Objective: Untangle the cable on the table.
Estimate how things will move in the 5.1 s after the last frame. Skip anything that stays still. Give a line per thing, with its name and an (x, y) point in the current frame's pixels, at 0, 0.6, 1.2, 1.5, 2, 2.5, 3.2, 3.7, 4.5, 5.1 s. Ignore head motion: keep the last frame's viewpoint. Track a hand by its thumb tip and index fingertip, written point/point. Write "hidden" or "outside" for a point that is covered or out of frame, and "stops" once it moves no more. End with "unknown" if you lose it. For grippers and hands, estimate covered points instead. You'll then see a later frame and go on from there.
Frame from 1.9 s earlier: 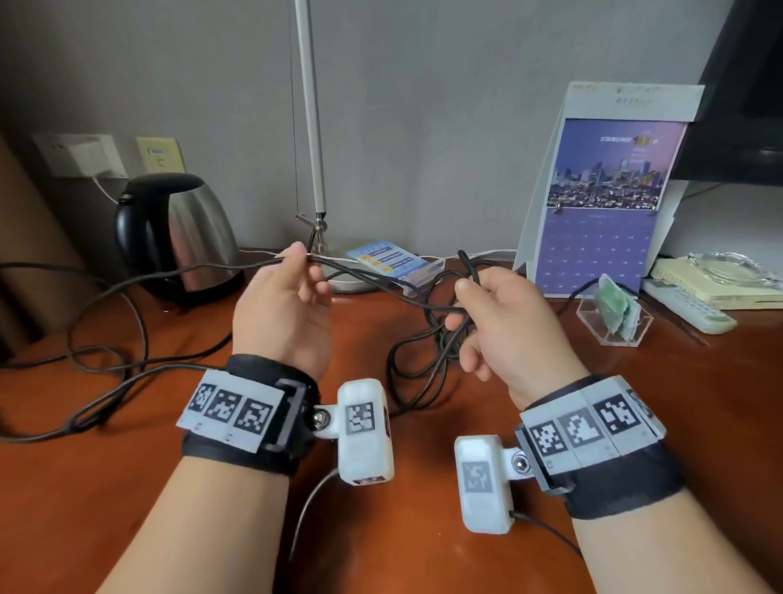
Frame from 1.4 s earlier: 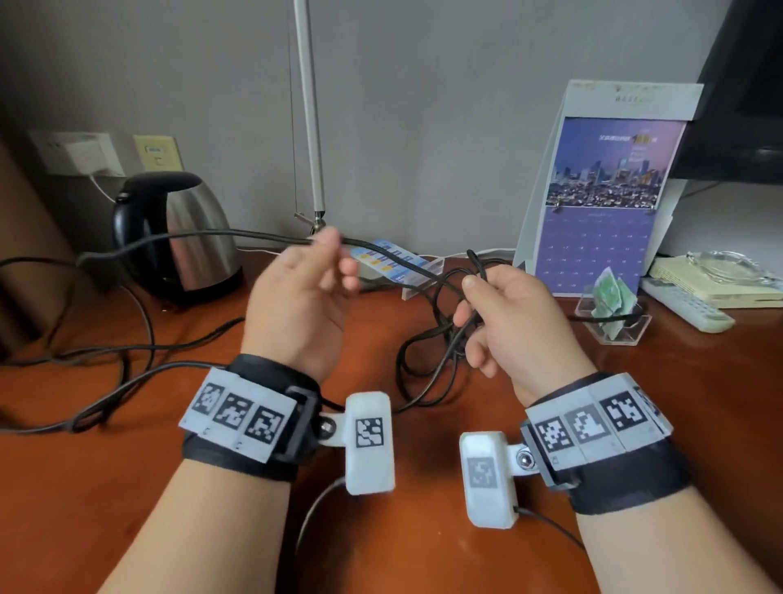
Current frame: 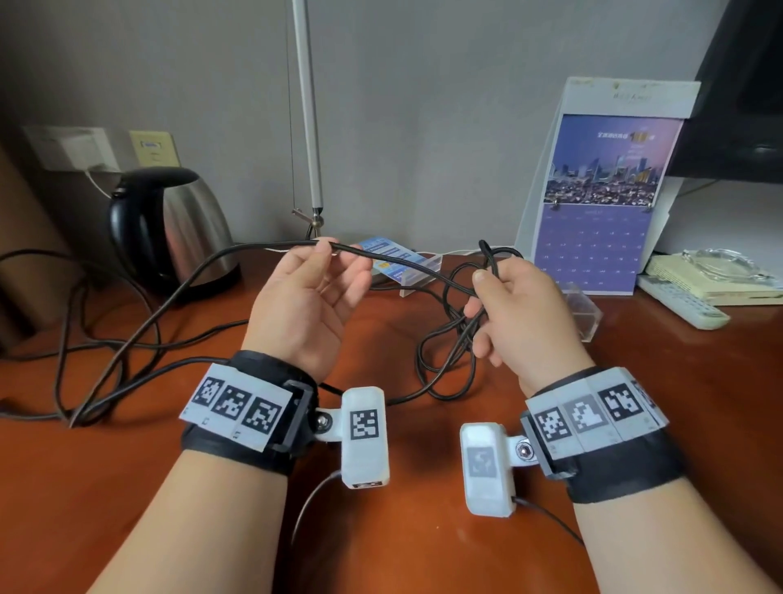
long black cable: (453, 318) (453, 316) (431, 320) (430, 322) (436, 324) (434, 305) (441, 322) (430, 321) (437, 317) (373, 309)
left hand: (324, 242)/(331, 250) (338, 237)/(343, 236) (332, 253)/(348, 257) (380, 264)/(381, 269) (339, 272)/(346, 262) (432, 303)/(442, 313) (358, 283)/(333, 262) (392, 305)/(396, 295) (397, 350)/(406, 303) (335, 263)/(330, 269)
right hand: (483, 267)/(476, 289) (483, 271)/(476, 294) (444, 296)/(440, 304) (442, 303)/(446, 320) (458, 309)/(459, 321) (436, 310)/(427, 303) (490, 275)/(475, 292) (497, 254)/(481, 284) (475, 280)/(485, 260) (358, 265)/(384, 290)

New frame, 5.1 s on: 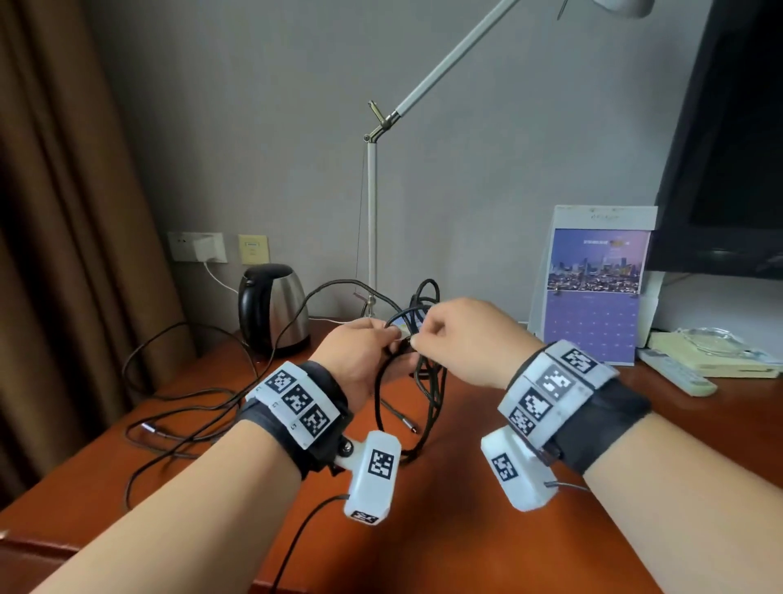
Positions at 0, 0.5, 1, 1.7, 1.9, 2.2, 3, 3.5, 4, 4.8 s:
long black cable: (422, 361) (408, 372) (366, 376) (388, 385) (370, 387) (356, 375) (386, 386) (378, 401) (373, 403) (363, 416)
left hand: (398, 332)/(396, 336) (376, 322)/(382, 328) (337, 359)/(341, 358) (358, 342)/(363, 352) (326, 348)/(337, 351) (300, 349)/(300, 348) (355, 345)/(362, 354) (358, 357)/(370, 362) (349, 348)/(352, 349) (323, 375)/(331, 369)
right hand: (415, 334)/(430, 349) (408, 366)/(427, 367) (465, 337)/(463, 342) (395, 355)/(401, 353) (419, 329)/(431, 345) (507, 327)/(505, 342) (392, 355)/(408, 358) (412, 244)/(431, 272) (449, 305)/(436, 264) (502, 230)/(497, 252)

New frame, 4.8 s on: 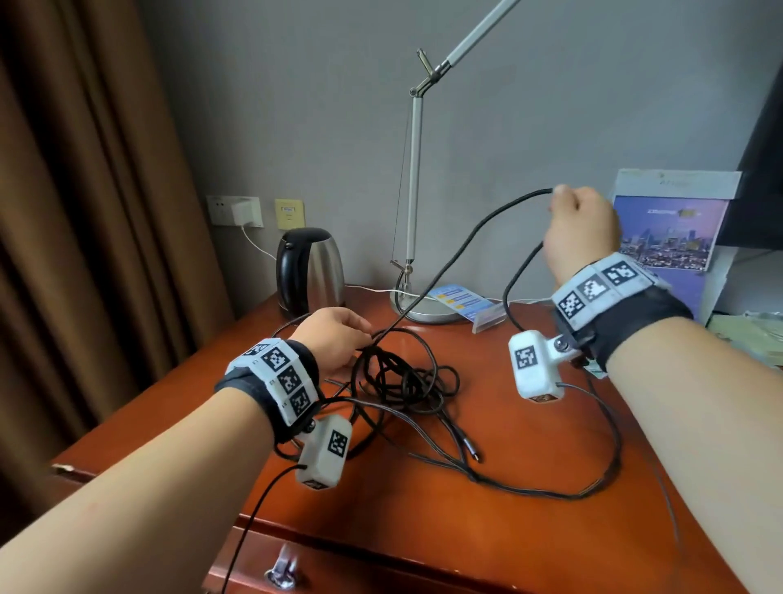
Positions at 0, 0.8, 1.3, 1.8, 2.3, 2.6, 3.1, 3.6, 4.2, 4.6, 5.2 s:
long black cable: (404, 382) (404, 394) (406, 386) (424, 400) (417, 393) (410, 374) (415, 359) (405, 360) (402, 365) (408, 348) (454, 253)
left hand: (364, 339)/(371, 334) (372, 352)/(395, 345) (394, 327)/(404, 327) (407, 353)/(400, 362) (395, 338)/(386, 354) (389, 334)/(388, 352) (380, 327)/(392, 326) (347, 336)/(364, 333) (360, 328)/(369, 325) (371, 308)/(376, 305) (397, 297)/(393, 285)
right hand: (566, 190)/(556, 216) (428, 367)/(423, 368) (426, 273)/(432, 287) (556, 214)/(536, 227) (398, 332)/(424, 351) (403, 321)/(406, 337) (411, 293)/(420, 310) (545, 236)/(528, 239) (492, 307)/(496, 308) (404, 327)/(412, 328) (484, 210)/(482, 223)

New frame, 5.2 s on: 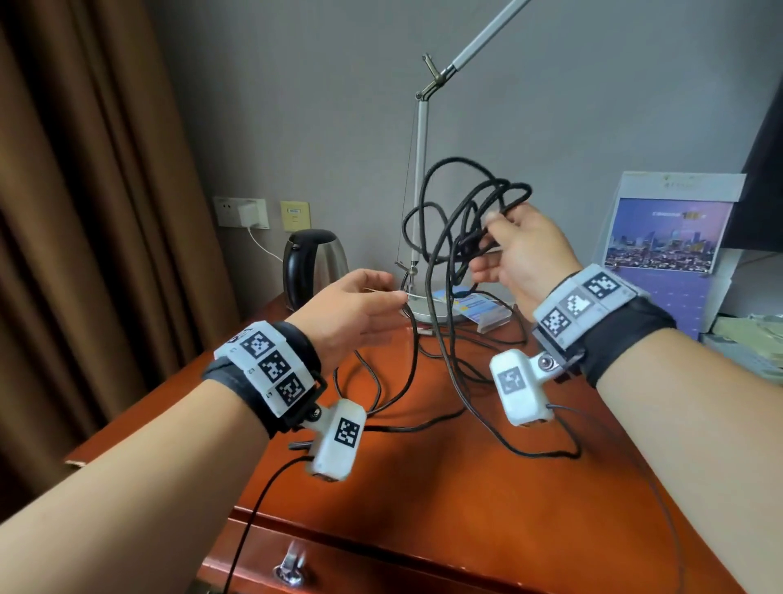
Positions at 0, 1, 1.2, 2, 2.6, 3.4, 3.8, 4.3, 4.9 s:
long black cable: (460, 255) (464, 244) (460, 241) (438, 260) (421, 264) (431, 281) (430, 298) (472, 300) (425, 293)
left hand: (404, 298)/(399, 286) (265, 281)/(229, 260) (190, 248)/(103, 225) (396, 390)/(387, 350) (310, 410)/(319, 404) (287, 232)/(303, 249) (384, 304)/(399, 318) (320, 292)/(309, 312) (394, 333)/(401, 309)
right hand: (489, 213)/(488, 225) (503, 215)/(495, 222) (493, 213)/(485, 219) (465, 232)/(465, 242) (450, 246)/(446, 246) (448, 272)/(438, 274) (442, 279)/(426, 276) (490, 279)/(483, 291) (442, 252)/(451, 277)

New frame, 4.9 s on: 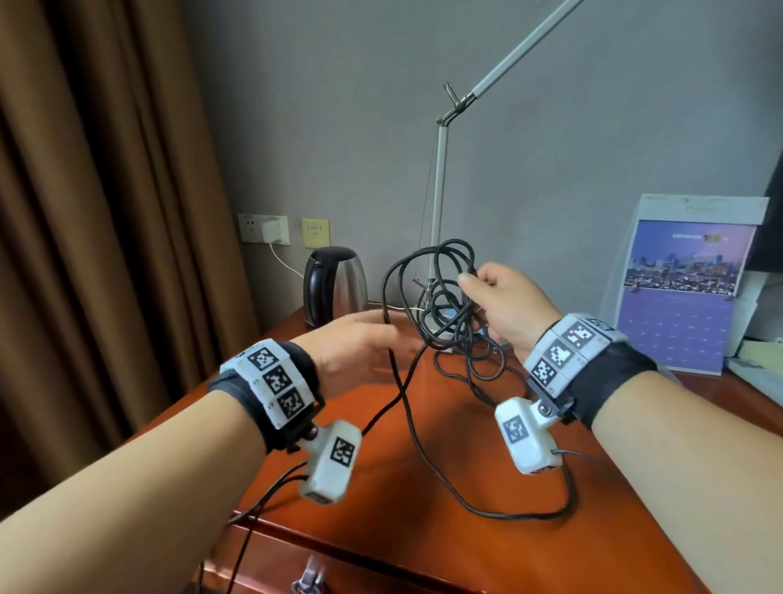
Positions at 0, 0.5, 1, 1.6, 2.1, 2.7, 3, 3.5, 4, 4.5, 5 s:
long black cable: (445, 312) (398, 320) (394, 328) (374, 290) (357, 290) (382, 300) (391, 309) (421, 338) (443, 350) (450, 339) (459, 346)
left hand: (415, 351)/(422, 328) (401, 302)/(410, 294) (385, 254)/(392, 317) (367, 299)/(356, 295) (336, 298)/(341, 286) (365, 302)/(363, 288) (370, 316)/(375, 304) (405, 348)/(422, 331) (427, 338)/(446, 338) (411, 317)/(444, 319) (443, 322)/(458, 327)
right hand: (462, 273)/(471, 297) (433, 341)/(447, 365) (475, 255)/(475, 267) (587, 270)/(570, 273) (587, 307)/(594, 324) (468, 385)/(477, 376) (487, 416)/(488, 412) (471, 265)/(455, 286) (455, 287)/(449, 309) (448, 302)/(444, 319) (446, 340)/(451, 332)

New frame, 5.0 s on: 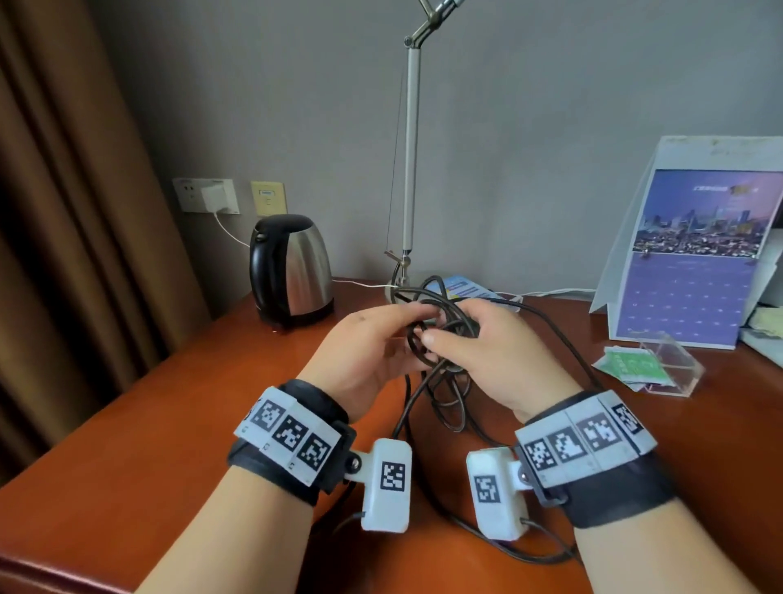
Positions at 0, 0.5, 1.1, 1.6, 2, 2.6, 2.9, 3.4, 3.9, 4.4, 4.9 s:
long black cable: (440, 343) (439, 335) (470, 335) (472, 344) (465, 346) (482, 354) (471, 351) (499, 336) (485, 343) (482, 346) (496, 336)
left hand: (420, 311)/(439, 317) (401, 320)/(387, 302) (385, 307)/(394, 264) (401, 313)/(410, 309) (440, 328)/(428, 342) (415, 337)/(425, 305) (449, 327)/(439, 343) (386, 299)/(367, 271) (442, 325)/(442, 313) (440, 323)/(425, 345) (370, 314)/(368, 266)
right hand: (424, 336)/(430, 324) (440, 314)/(438, 313) (473, 314)/(487, 310) (464, 319)/(478, 297) (450, 326)/(458, 295) (490, 322)/(489, 294) (469, 321)/(469, 291) (510, 307)/(516, 286) (489, 314)/(488, 291) (486, 316)/(483, 283) (504, 313)/(504, 289)

